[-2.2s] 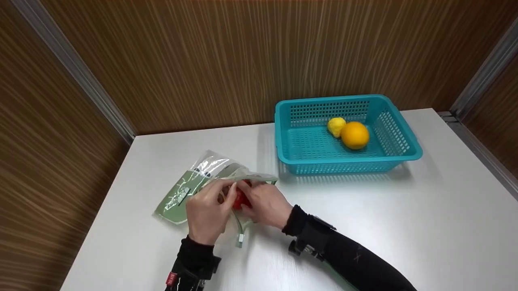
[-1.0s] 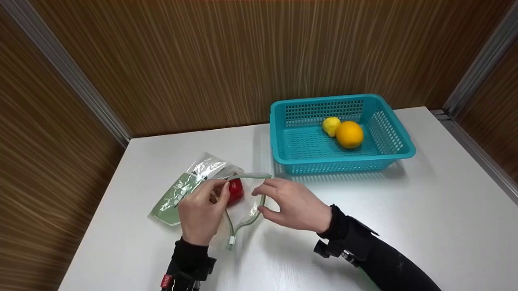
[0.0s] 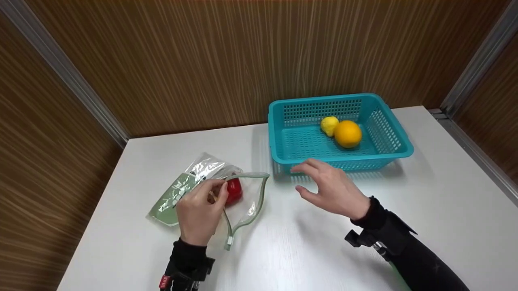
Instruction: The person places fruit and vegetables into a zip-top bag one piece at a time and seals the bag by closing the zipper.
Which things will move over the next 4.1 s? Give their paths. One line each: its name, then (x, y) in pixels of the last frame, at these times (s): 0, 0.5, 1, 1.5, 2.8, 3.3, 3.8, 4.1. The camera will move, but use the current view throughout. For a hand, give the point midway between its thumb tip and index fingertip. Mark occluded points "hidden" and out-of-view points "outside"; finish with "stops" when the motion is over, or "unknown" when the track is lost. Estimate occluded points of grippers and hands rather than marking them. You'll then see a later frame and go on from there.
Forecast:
orange: (347, 134) (347, 134) (347, 134) (347, 134) (345, 135) (350, 139) (360, 135) hidden
right hand: (298, 179) (319, 165) (346, 151) (354, 125) (345, 134) (349, 141) (359, 136) unknown

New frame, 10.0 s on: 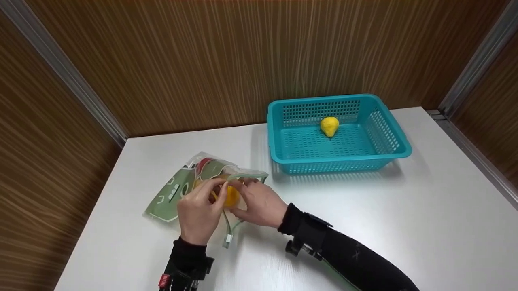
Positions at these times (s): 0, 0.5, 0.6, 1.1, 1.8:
right hand: (233, 195) (260, 196) (264, 196) (271, 193) (296, 183)

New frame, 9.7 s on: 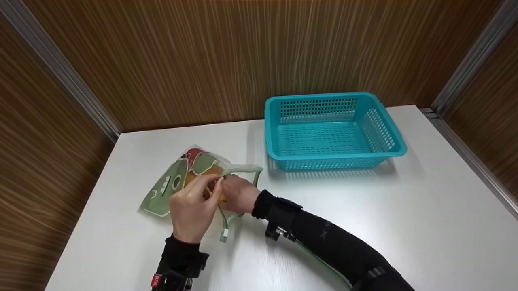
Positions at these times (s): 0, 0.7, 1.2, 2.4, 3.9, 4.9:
clear zip-top bag with green print: (196, 182) (195, 181) (198, 181) (206, 188) (230, 187) (240, 180)
red fruit: (194, 156) (194, 156) (194, 156) (194, 156) (224, 161) (242, 160)
orange: (206, 178) (206, 178) (206, 178) (206, 178) (239, 184) (241, 189)
small yellow pear: (221, 195) (225, 194) (229, 200) (229, 200) (251, 193) (244, 187)
left hand: (225, 177) (224, 177) (225, 176) (232, 180) (267, 214) (212, 175)
right hand: (223, 192) (226, 191) (249, 194) (265, 186) (293, 156) (311, 170)

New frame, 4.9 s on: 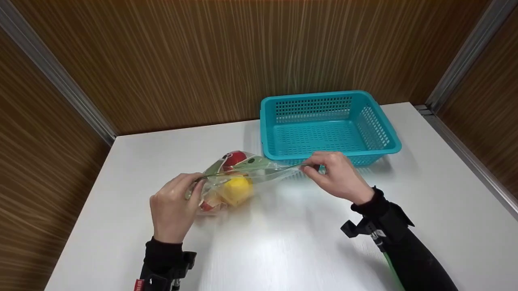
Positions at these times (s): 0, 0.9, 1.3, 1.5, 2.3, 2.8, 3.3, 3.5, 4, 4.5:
clear zip-top bag with green print: (236, 181) (253, 186) (256, 188) (260, 191) (263, 197) (263, 200) (264, 201) (263, 201) (260, 197) (252, 194)
red fruit: (236, 161) (259, 170) (263, 172) (263, 173) (263, 169) (265, 168) (264, 169) (264, 169) (264, 172) (262, 174)
orange: (233, 191) (252, 197) (260, 203) (267, 206) (270, 209) (265, 213) (264, 214) (265, 213) (270, 209) (260, 206)
small yellow pear: (239, 188) (262, 196) (272, 198) (280, 203) (288, 206) hidden hidden hidden (290, 206) (286, 199)
left hand: (208, 177) (214, 172) (224, 176) (235, 179) (244, 183) (248, 187) (249, 188) (248, 188) (236, 183) (220, 178)
right hand: (306, 169) (324, 160) (302, 169) (293, 178) (265, 181) (257, 186) (258, 188) (259, 187) (272, 182) (282, 176)

